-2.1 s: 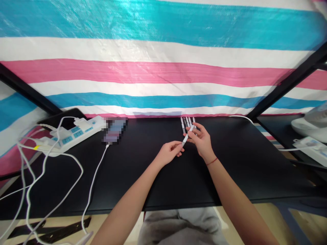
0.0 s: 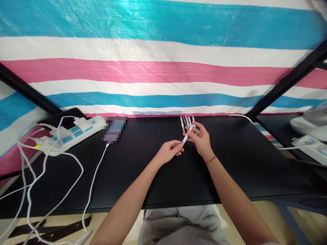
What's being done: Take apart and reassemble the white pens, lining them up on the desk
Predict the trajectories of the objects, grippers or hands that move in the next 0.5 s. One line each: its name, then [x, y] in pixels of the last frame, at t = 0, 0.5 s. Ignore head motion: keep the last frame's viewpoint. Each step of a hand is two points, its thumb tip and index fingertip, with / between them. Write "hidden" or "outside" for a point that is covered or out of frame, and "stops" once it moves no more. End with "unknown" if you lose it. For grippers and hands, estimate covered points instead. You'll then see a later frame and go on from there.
white pen: [188, 135] [181, 129]
left hand: [184, 146]/[184, 146] [181, 141]/[180, 140]

